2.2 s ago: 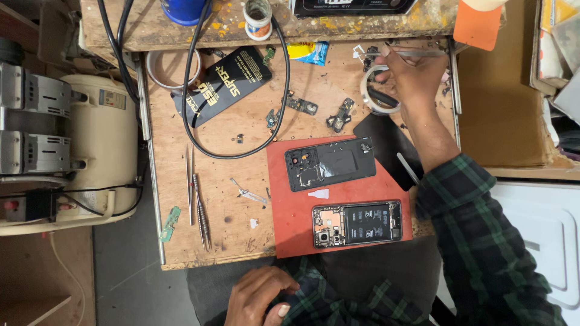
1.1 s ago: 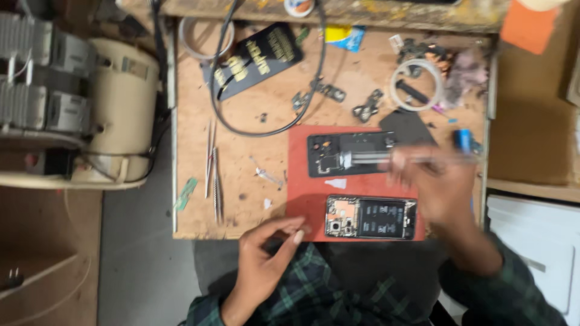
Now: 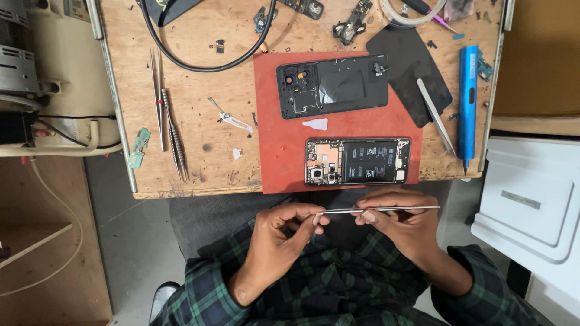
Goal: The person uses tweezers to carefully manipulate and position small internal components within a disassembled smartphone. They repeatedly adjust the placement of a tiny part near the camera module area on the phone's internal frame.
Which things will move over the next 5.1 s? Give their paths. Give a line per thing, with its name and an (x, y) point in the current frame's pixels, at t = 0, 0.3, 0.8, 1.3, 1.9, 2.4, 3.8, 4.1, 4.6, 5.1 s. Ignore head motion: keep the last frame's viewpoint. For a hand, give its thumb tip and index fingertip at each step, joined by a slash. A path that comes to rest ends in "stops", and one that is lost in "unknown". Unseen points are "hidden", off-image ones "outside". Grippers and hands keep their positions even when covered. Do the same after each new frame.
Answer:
long silver tweezers: (382, 209) (381, 210) (381, 213) (381, 225) (382, 224) (380, 213) (379, 218) (378, 219) (383, 230) (360, 271)
right hand: (367, 213)/(363, 203) (366, 213)/(361, 203) (364, 217)/(360, 207) (360, 227)/(359, 217) (362, 225)/(361, 216) (364, 219)/(360, 207) (361, 223)/(358, 211) (360, 225)/(357, 212) (357, 229)/(359, 221) (339, 254)/(345, 240)

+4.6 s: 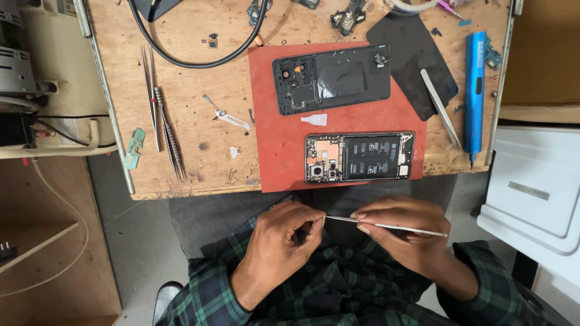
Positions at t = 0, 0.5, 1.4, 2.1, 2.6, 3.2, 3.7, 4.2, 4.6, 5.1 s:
long silver tweezers: (386, 226) (363, 268) (385, 259) (388, 239) (385, 231) (386, 227) (387, 227) (387, 224) (388, 201) (375, 191)
tiny white phone part: (325, 216) (328, 213) (328, 214) (321, 226) (322, 224) (322, 218) (322, 216) (323, 214) (329, 193) (322, 181)
left hand: (321, 223)/(320, 215) (324, 219)/(324, 207) (321, 217)/(331, 210) (323, 219)/(320, 222) (308, 224)/(315, 221) (317, 214)/(318, 210) (318, 216)/(323, 214) (319, 217)/(326, 210) (295, 200)/(298, 194) (295, 189)/(292, 186)
right hand: (359, 225)/(361, 217) (341, 251)/(347, 237) (352, 244)/(357, 233) (360, 236)/(365, 227) (361, 231)/(362, 221) (364, 228)/(365, 216) (365, 229)/(367, 217) (365, 224)/(366, 213) (368, 200)/(367, 191) (353, 187)/(354, 177)

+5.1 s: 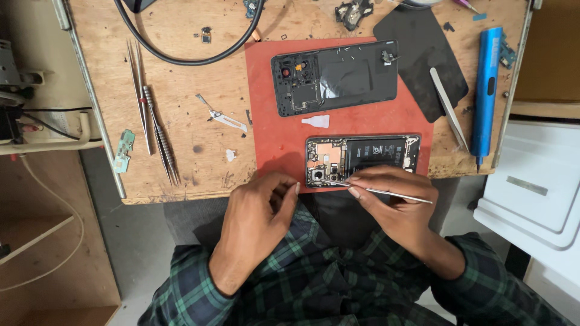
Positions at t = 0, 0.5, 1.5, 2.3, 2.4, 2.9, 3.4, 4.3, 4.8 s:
long silver tweezers: (376, 191) (374, 192) (374, 200) (374, 191) (374, 190) (376, 197) (374, 205) (378, 194) (361, 219)
left hand: (295, 189)/(291, 186) (306, 182)/(297, 187) (310, 179)/(299, 186) stops
right hand: (354, 187)/(355, 177) (353, 186)/(355, 176) (352, 194)/(355, 183) (351, 188)/(351, 178) (352, 186)/(350, 178) (350, 190)/(351, 180) (346, 193)/(347, 185) (351, 189)/(349, 180) (338, 197)/(340, 193)

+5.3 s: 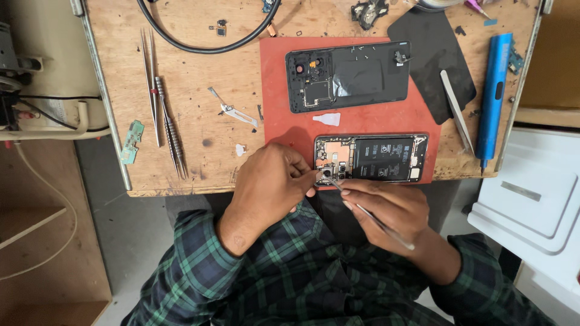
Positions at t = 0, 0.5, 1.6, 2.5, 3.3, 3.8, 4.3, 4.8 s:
long silver tweezers: (367, 213) (379, 201) (379, 198) (381, 191) (381, 191) (381, 181) (382, 188) (381, 191)
right hand: (345, 197)/(346, 192) (353, 192)/(353, 185) (356, 192)/(352, 183) (355, 186)/(352, 178) (356, 185)/(351, 174) (354, 179)/(348, 172) (355, 183)/(352, 174) (353, 184)/(349, 177)

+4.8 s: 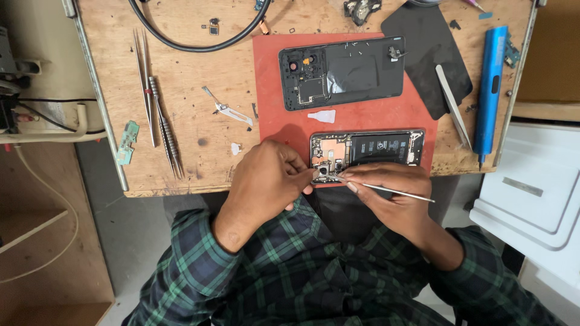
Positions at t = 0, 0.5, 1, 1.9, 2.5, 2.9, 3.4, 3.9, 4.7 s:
long silver tweezers: (380, 188) (380, 190) (378, 195) (377, 194) (379, 193) (379, 191) (379, 192) (378, 192) (393, 217)
left hand: (310, 175)/(304, 185) (311, 175)/(302, 185) (310, 176)/(303, 186) (308, 176)/(301, 187) (310, 175)/(302, 188) (311, 175)/(303, 186) (309, 180)/(304, 180) (309, 182)/(303, 180) (316, 201)/(320, 193)
right hand: (351, 182)/(347, 174) (352, 184)/(348, 174) (348, 186)/(347, 177) (345, 186)/(342, 177) (347, 185)/(344, 174) (345, 183)/(343, 173) (346, 183)/(345, 174) (344, 183)/(343, 174) (354, 212)/(359, 200)

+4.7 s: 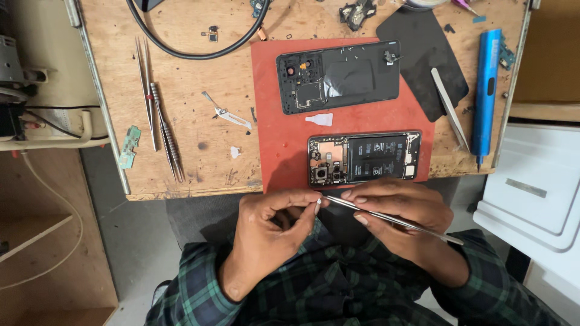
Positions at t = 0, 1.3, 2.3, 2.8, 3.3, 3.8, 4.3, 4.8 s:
long silver tweezers: (393, 219) (397, 225) (377, 229) (359, 227) (381, 220) (404, 176) (373, 185) (361, 197)
tiny white phone part: (319, 201) (326, 209) (339, 217) (338, 221) (339, 215) (321, 205) (307, 182) (292, 159)
left hand: (316, 203)/(320, 196) (320, 215)/(322, 201) (335, 225)/(334, 215) (334, 226)/(333, 220) (332, 217)/(336, 217) (318, 206)/(320, 207) (289, 169)/(291, 157) (325, 214)/(334, 201)
right hand: (355, 215)/(359, 202) (355, 217)/(358, 209) (348, 218)/(348, 208) (345, 228)/(349, 217) (357, 210)/(363, 208) (375, 186)/(372, 183) (352, 190)/(352, 185) (342, 213)/(336, 209)

